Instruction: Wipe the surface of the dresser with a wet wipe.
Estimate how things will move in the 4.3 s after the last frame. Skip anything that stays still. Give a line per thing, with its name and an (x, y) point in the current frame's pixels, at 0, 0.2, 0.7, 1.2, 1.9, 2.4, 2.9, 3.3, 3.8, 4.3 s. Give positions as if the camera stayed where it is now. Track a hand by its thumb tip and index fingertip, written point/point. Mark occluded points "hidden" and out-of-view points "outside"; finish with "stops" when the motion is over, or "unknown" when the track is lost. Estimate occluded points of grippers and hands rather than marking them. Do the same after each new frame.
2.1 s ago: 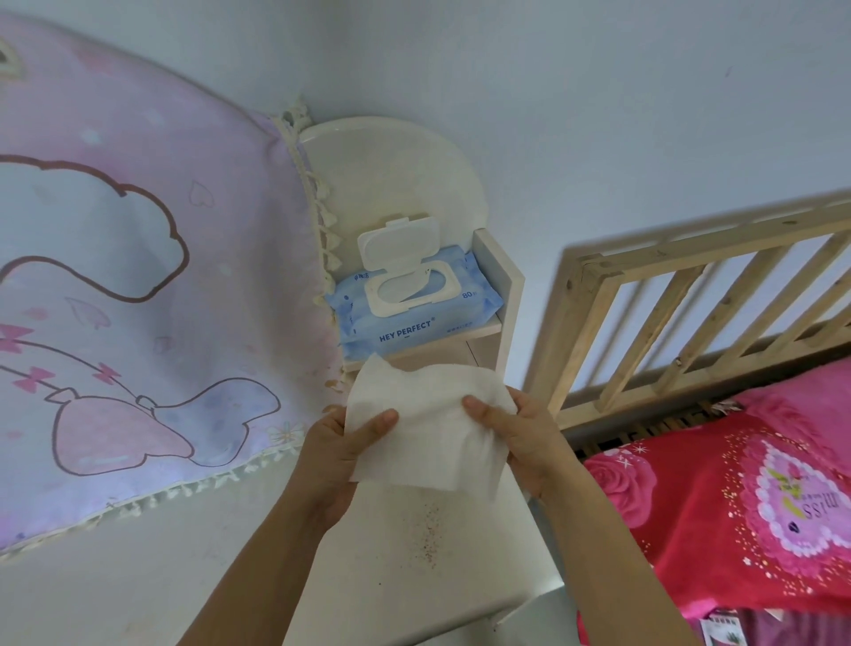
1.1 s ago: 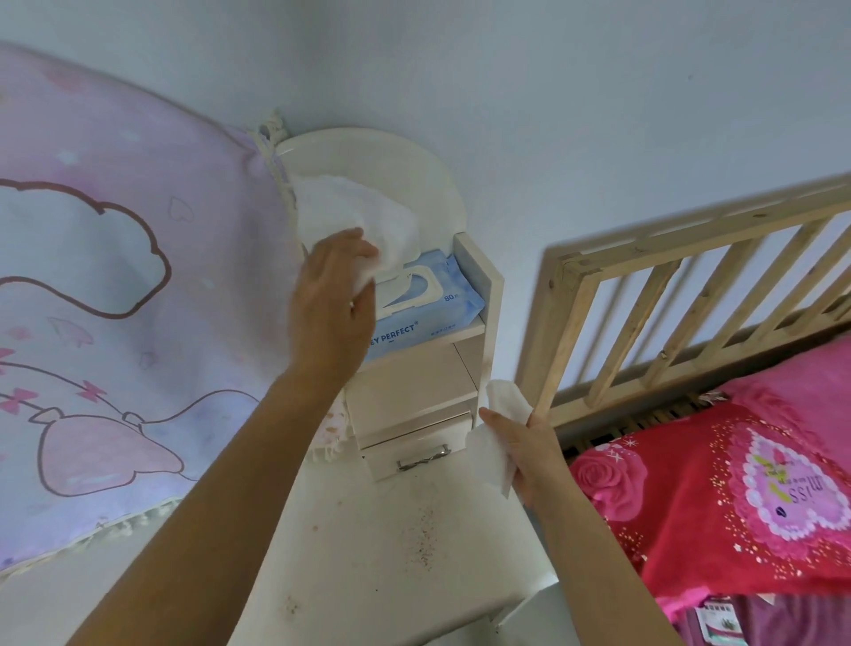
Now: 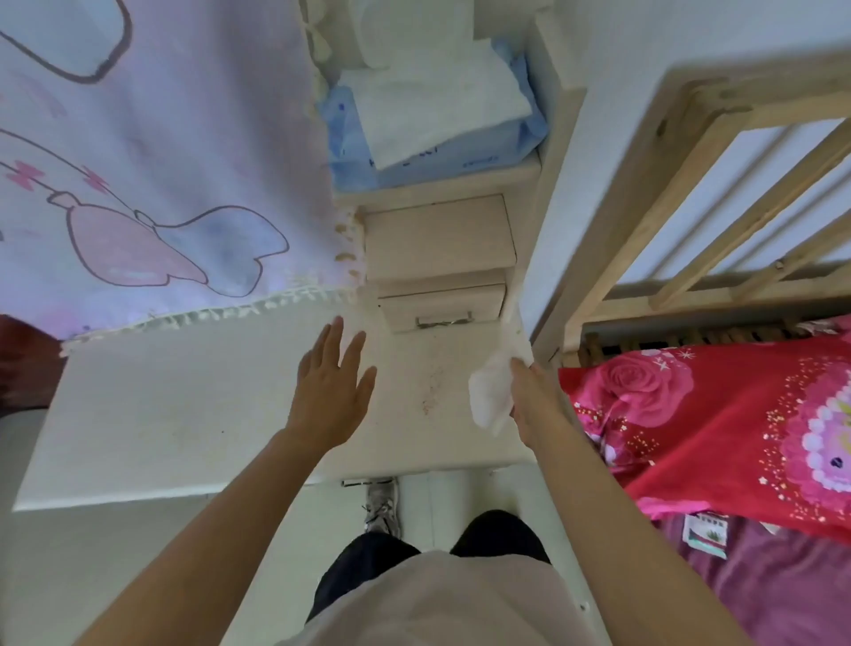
white wet wipe piece: (493, 392) (532, 351) (460, 401) (507, 360) (481, 333) (471, 349) (388, 357) (362, 383) (409, 349) (359, 308)
left hand: (371, 369)/(358, 331) (363, 440)/(354, 405) (338, 429)/(349, 401) (334, 420)/(347, 399) (328, 423)/(346, 398) (289, 405)/(306, 384) (267, 405)/(282, 383) (266, 404)/(281, 383) (217, 390)/(234, 368) (211, 385)/(227, 365)
right hand: (515, 361)/(510, 357) (527, 372)/(533, 356) (451, 425)/(457, 402) (502, 368)/(509, 351) (478, 354)/(480, 343) (471, 366)/(475, 346) (400, 384)/(396, 353) (359, 425)/(363, 385) (397, 378)/(412, 351) (361, 336)/(370, 314)

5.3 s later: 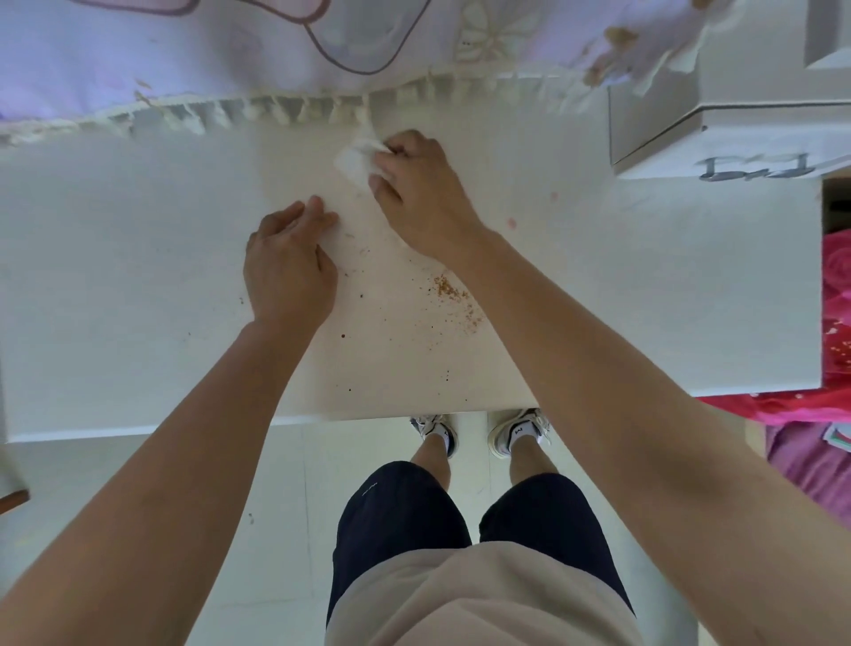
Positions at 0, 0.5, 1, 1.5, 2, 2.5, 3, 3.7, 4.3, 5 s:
white wet wipe piece: (366, 162) (560, 240) (574, 276) (522, 264) (585, 278) (535, 252) (298, 293) (293, 299) (447, 211) (298, 140)
left hand: (304, 243)/(318, 206) (304, 247)/(316, 203) (316, 239)/(325, 206) (312, 249)/(322, 203) (330, 268)/(328, 215) (258, 395)/(248, 343) (189, 383)/(190, 326) (165, 352)/(159, 298) (159, 352)/(156, 297) (149, 350)/(162, 298)
right hand: (385, 175)/(382, 166) (588, 240)/(589, 251) (616, 224)/(620, 258) (517, 309)/(509, 265) (580, 335)/(603, 278) (564, 282)/(558, 229) (343, 330)/(313, 279) (302, 355)/(299, 294) (432, 269)/(447, 215) (313, 202)/(309, 148)

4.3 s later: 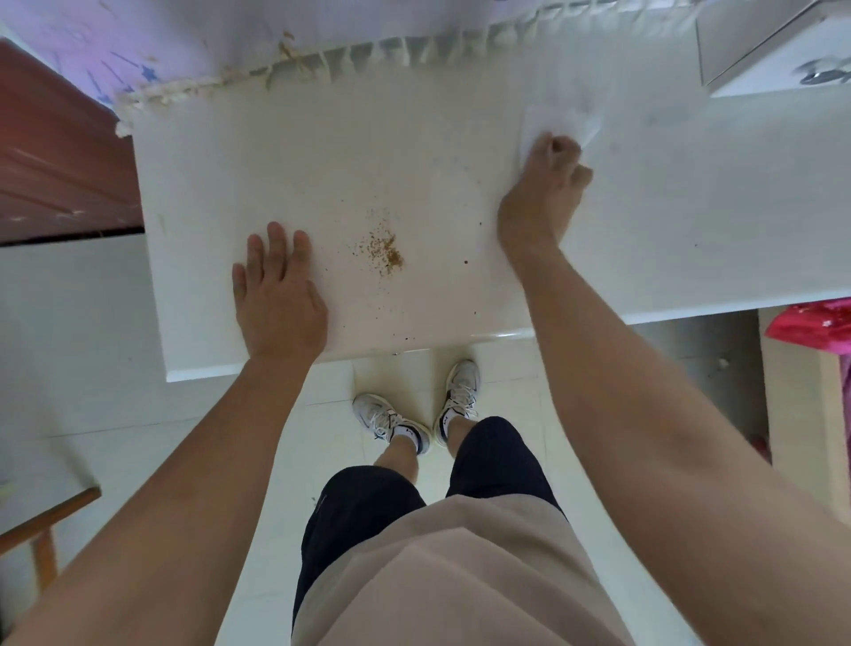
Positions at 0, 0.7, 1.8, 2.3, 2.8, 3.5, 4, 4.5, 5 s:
white wet wipe piece: (558, 136) (423, 78) (300, 95) (241, 206) (569, 189) (492, 242) (292, 250) (501, 265) (396, 255)
left hand: (299, 287)/(293, 237) (292, 284)/(297, 237) (176, 271)/(183, 221) (152, 274)/(165, 229) (172, 308)/(172, 256) (154, 331)/(159, 290) (157, 333)/(161, 291) (161, 332)/(168, 292) (137, 328)/(155, 290)
right hand: (544, 194)/(554, 143) (434, 137)/(428, 88) (360, 138)/(313, 93) (304, 239)/(256, 204) (548, 255)/(569, 203) (503, 303)/(503, 238) (354, 304)/(314, 246) (488, 331)/(507, 274) (402, 313)/(409, 254)

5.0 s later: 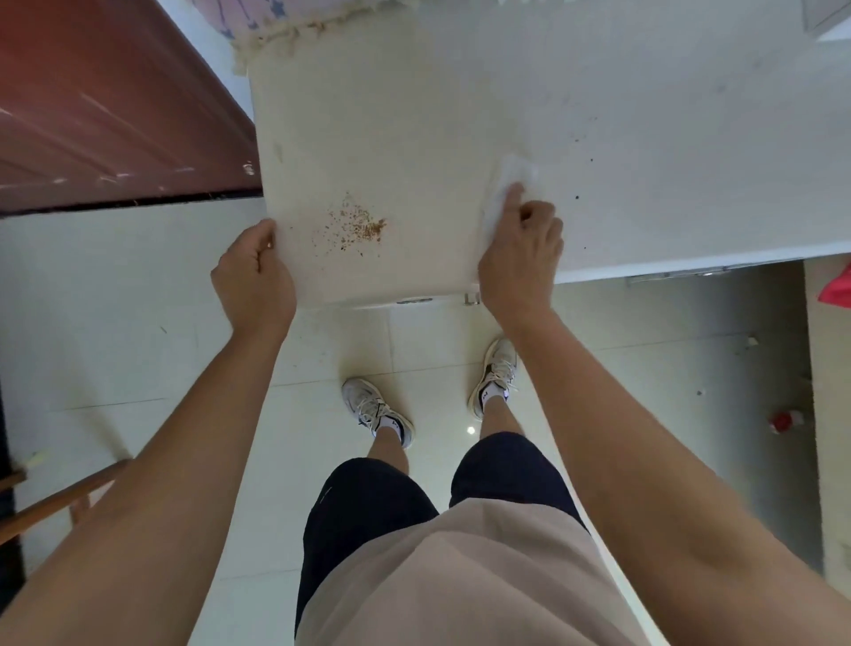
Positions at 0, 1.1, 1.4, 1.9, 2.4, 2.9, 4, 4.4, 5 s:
white wet wipe piece: (511, 189) (419, 122) (256, 195) (364, 232) (373, 203) (227, 262) (488, 23) (257, 40) (315, 135)
left hand: (258, 255)/(270, 221) (256, 329)/(275, 300) (256, 335)/(274, 299) (255, 338)/(276, 299) (233, 325)/(241, 301) (244, 323)/(258, 297) (257, 139)/(274, 186) (260, 150)/(287, 187) (248, 243)/(285, 257)
right hand: (513, 248)/(521, 189) (423, 180)/(424, 119) (308, 203)/(261, 177) (384, 287)/(379, 228) (391, 215)/(385, 176) (266, 268)/(234, 248) (502, 84)/(506, 25) (286, 67)/(265, 28) (362, 181)/(323, 148)

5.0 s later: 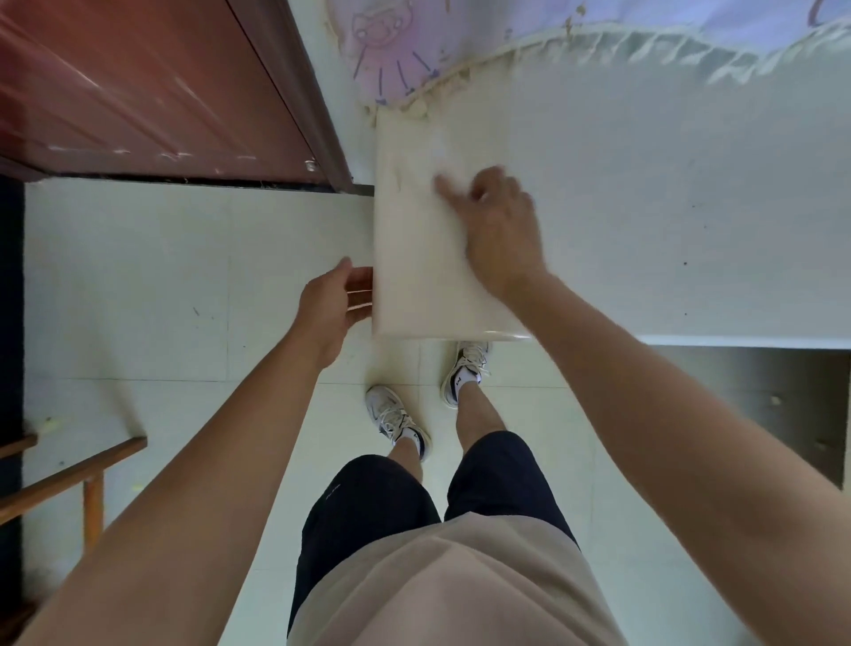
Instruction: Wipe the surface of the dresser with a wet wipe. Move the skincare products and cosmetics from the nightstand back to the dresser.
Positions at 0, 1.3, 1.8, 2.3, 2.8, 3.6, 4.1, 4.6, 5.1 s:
white wet wipe piece: (441, 166) (626, 252) outside outside outside outside outside outside outside
left hand: (349, 262)/(382, 279) (372, 315)/(383, 315) outside unknown
right hand: (480, 219)/(444, 179) (646, 328)/(645, 267) outside outside outside outside outside outside outside

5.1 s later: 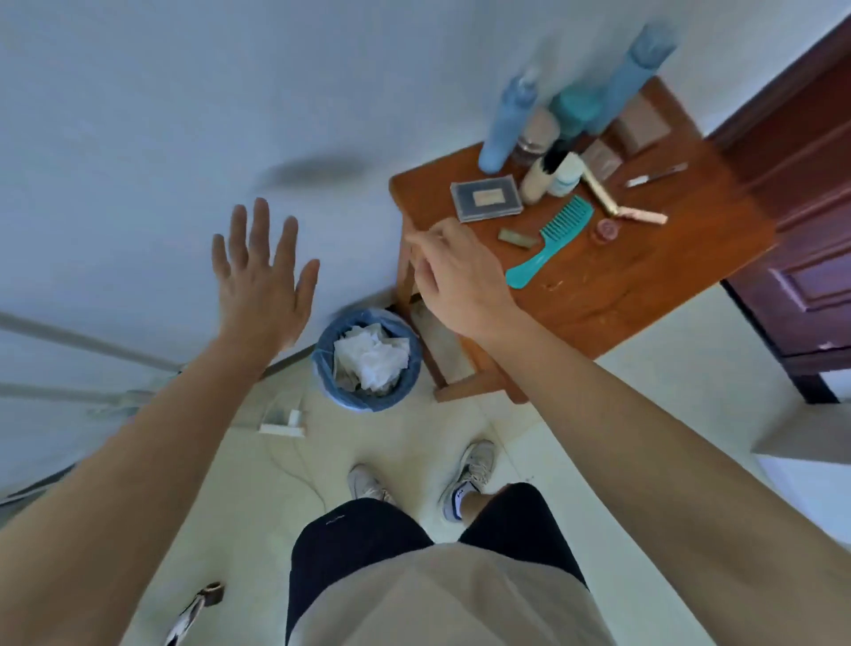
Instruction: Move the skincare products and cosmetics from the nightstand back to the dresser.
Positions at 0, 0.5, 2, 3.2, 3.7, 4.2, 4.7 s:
blue pump bottle: (508, 123) (508, 123) outside hidden hidden outside outside
tall blue capped bottle: (630, 77) (630, 77) outside hidden hidden outside outside
left hand: (311, 262)/(286, 223) (500, 166)/(482, 107) outside unknown
right hand: (425, 259)/(417, 239) (624, 162)/(647, 114) outside unknown

